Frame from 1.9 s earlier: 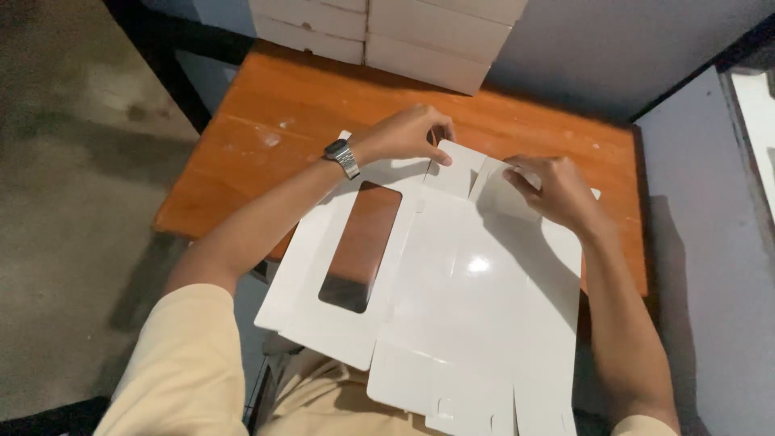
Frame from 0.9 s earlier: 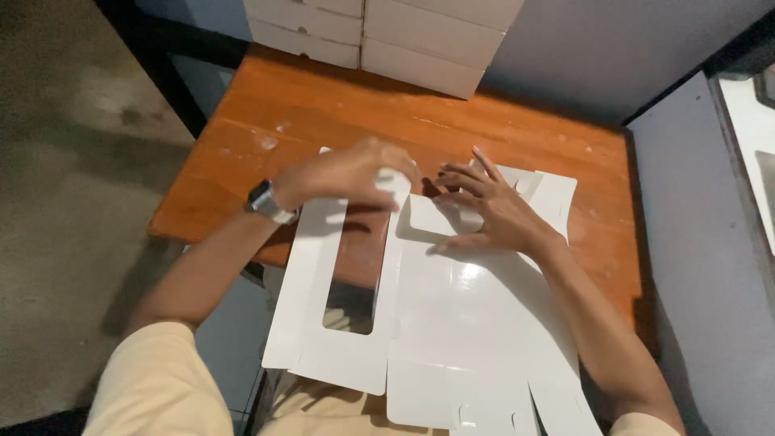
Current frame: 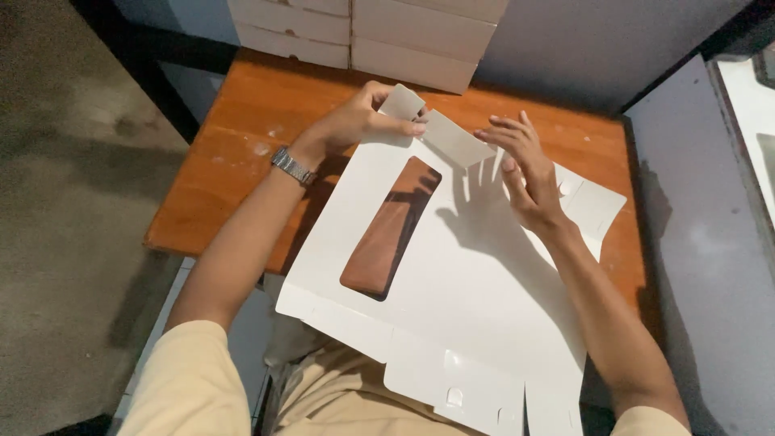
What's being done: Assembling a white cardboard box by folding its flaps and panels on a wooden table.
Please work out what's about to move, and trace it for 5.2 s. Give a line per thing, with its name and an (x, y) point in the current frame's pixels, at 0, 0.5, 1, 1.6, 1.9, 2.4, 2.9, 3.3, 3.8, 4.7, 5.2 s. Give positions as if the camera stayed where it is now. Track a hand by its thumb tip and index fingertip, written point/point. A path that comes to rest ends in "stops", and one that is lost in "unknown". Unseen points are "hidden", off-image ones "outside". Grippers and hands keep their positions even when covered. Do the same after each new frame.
flat white cardboard box blank with window: (458, 269) (454, 281) (454, 278) (460, 272) (458, 269) (471, 279) (468, 276) (466, 282) stops
left hand: (425, 131)/(420, 128) (428, 134)/(421, 141) (422, 123)/(413, 138) (418, 116)/(408, 129) (423, 132)/(413, 123) (431, 101)/(428, 123) (431, 99)/(426, 120) (431, 111)/(414, 124) (429, 110)/(426, 125) (428, 107)/(419, 123) (431, 103)/(427, 122)
right hand: (499, 158)/(481, 140) (491, 154)/(487, 158) (484, 163)/(483, 151) (499, 154)/(497, 152) (490, 160)/(493, 151) (455, 144)/(465, 141) (434, 182)/(431, 168) (489, 144)/(476, 134) (445, 174)/(433, 143) (476, 159)/(491, 130) (451, 179)/(459, 184)

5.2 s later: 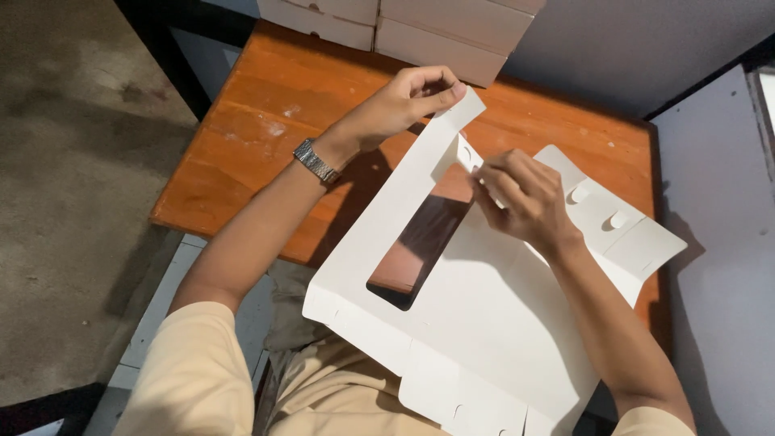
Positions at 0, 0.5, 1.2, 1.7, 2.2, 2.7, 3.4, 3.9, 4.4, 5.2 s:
flat white cardboard box blank with window: (482, 281) (508, 229) (456, 216) (370, 237) (363, 246) stops
left hand: (467, 87)/(458, 108) (380, 138)/(417, 84) (420, 84)/(436, 88) (454, 155)/(454, 156) (497, 186)/(497, 173) (514, 184)/(516, 173) (510, 182)/(510, 174) (508, 183)/(504, 175) (511, 181)/(508, 175) (488, 179)/(494, 169)
right hand: (477, 170)/(485, 176) (594, 83)/(589, 54) (630, 199)/(613, 183) (563, 239)/(543, 244) (519, 187)/(517, 177) (518, 180)/(514, 176) (519, 177)/(514, 176) (516, 181)/(514, 179) (518, 179)/(516, 180) (507, 221)/(506, 203)

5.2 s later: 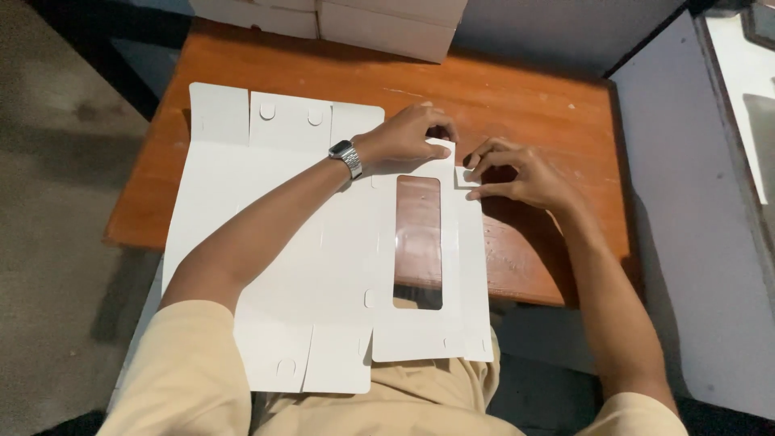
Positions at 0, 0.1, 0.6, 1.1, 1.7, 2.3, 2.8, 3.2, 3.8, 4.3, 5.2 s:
flat white cardboard box blank with window: (329, 242) (331, 242) (344, 233) (358, 214) (357, 217) (357, 216) (357, 215) (357, 215) (358, 217) (359, 220) (403, 233)
left hand: (450, 157)/(454, 146) (451, 149)/(455, 145) (443, 135)/(451, 128) (466, 135)/(480, 124) (467, 136)/(483, 128) (458, 137)/(472, 136) (453, 128)/(475, 119) (455, 129)/(474, 125) (449, 152)/(455, 143) (426, 186)/(441, 174) (427, 140)/(433, 103)
right hand: (472, 197)/(468, 179) (473, 190)/(469, 174) (478, 153)/(481, 122) (487, 135)/(488, 115) (493, 132)/(491, 121) (497, 162)/(494, 160) (492, 150)/(485, 113) (486, 135)/(485, 121) (493, 125)/(493, 126) (477, 172)/(472, 161) (466, 185)/(476, 170)

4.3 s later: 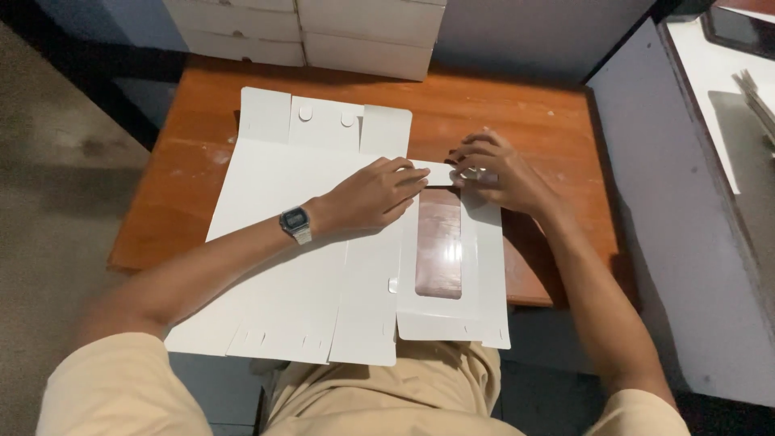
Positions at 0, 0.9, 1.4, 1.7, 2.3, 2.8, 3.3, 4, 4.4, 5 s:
flat white cardboard box blank with window: (351, 235) (395, 246) (393, 248) (395, 250) stops
left hand: (412, 199)/(426, 187) (413, 156)/(416, 121) (409, 149)/(416, 124) (407, 193)/(415, 180) (426, 163)/(425, 150) (428, 167)/(423, 136) (428, 169)/(423, 139) (430, 170)/(422, 140) (428, 169)/(425, 150) (410, 164)/(413, 138)
right hand: (462, 184)/(456, 173) (453, 197)/(461, 181) (454, 169)/(453, 164) (464, 156)/(455, 143) (441, 158)/(444, 162) (437, 169)/(441, 164) (439, 169)/(435, 162) (442, 174)/(444, 172) (440, 169)/(444, 164) (442, 167)/(450, 164)

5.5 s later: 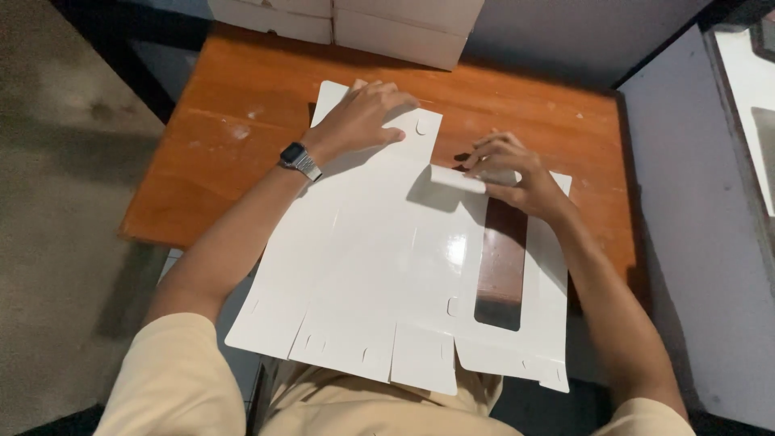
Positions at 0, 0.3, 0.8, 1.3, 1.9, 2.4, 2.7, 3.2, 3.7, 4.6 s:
flat white cardboard box blank with window: (412, 242) (409, 242) (429, 240) (432, 243) (451, 275) stops
left hand: (402, 136)/(416, 108) (399, 134)/(403, 102) (405, 180)/(400, 160) (414, 189)/(412, 173) (422, 159)/(449, 131) (422, 145)/(447, 131) (423, 145)/(445, 132) (402, 132)/(407, 121) (403, 125)/(407, 123) (386, 135)/(390, 127)
right hand: (473, 190)/(467, 176) (477, 168)/(476, 152) (501, 154)/(504, 131) (493, 167)/(488, 152) (451, 159)/(453, 158) (453, 159)/(451, 165) (453, 159)/(450, 164) (454, 156)/(454, 163) (454, 155)/(453, 163) (439, 214)/(441, 203)

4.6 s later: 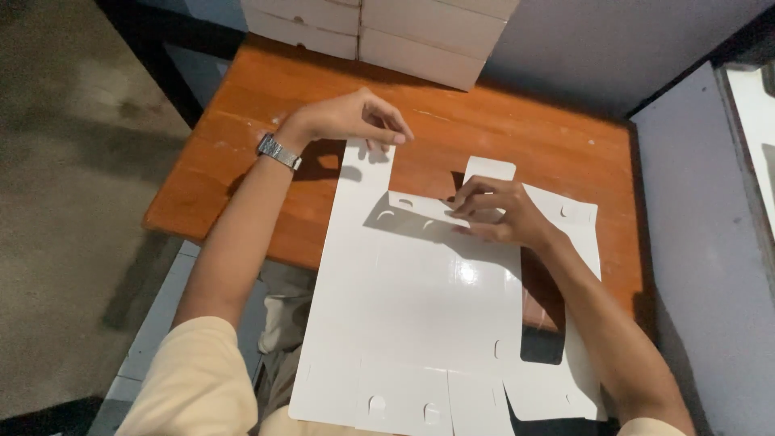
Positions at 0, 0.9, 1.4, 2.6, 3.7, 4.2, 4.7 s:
flat white cardboard box blank with window: (455, 291) (460, 258) stops
left hand: (405, 149)/(409, 142) (398, 123)/(398, 112) (405, 112)/(404, 114) (396, 109)/(402, 102) (410, 91)/(429, 85) (416, 135)/(437, 111) (392, 168)/(399, 169)
right hand: (451, 228)/(455, 219) (500, 153)/(499, 163) (499, 158)/(495, 163) (503, 162)/(497, 148) (486, 195)/(488, 184) (515, 153)/(509, 153) (516, 150)/(512, 161)

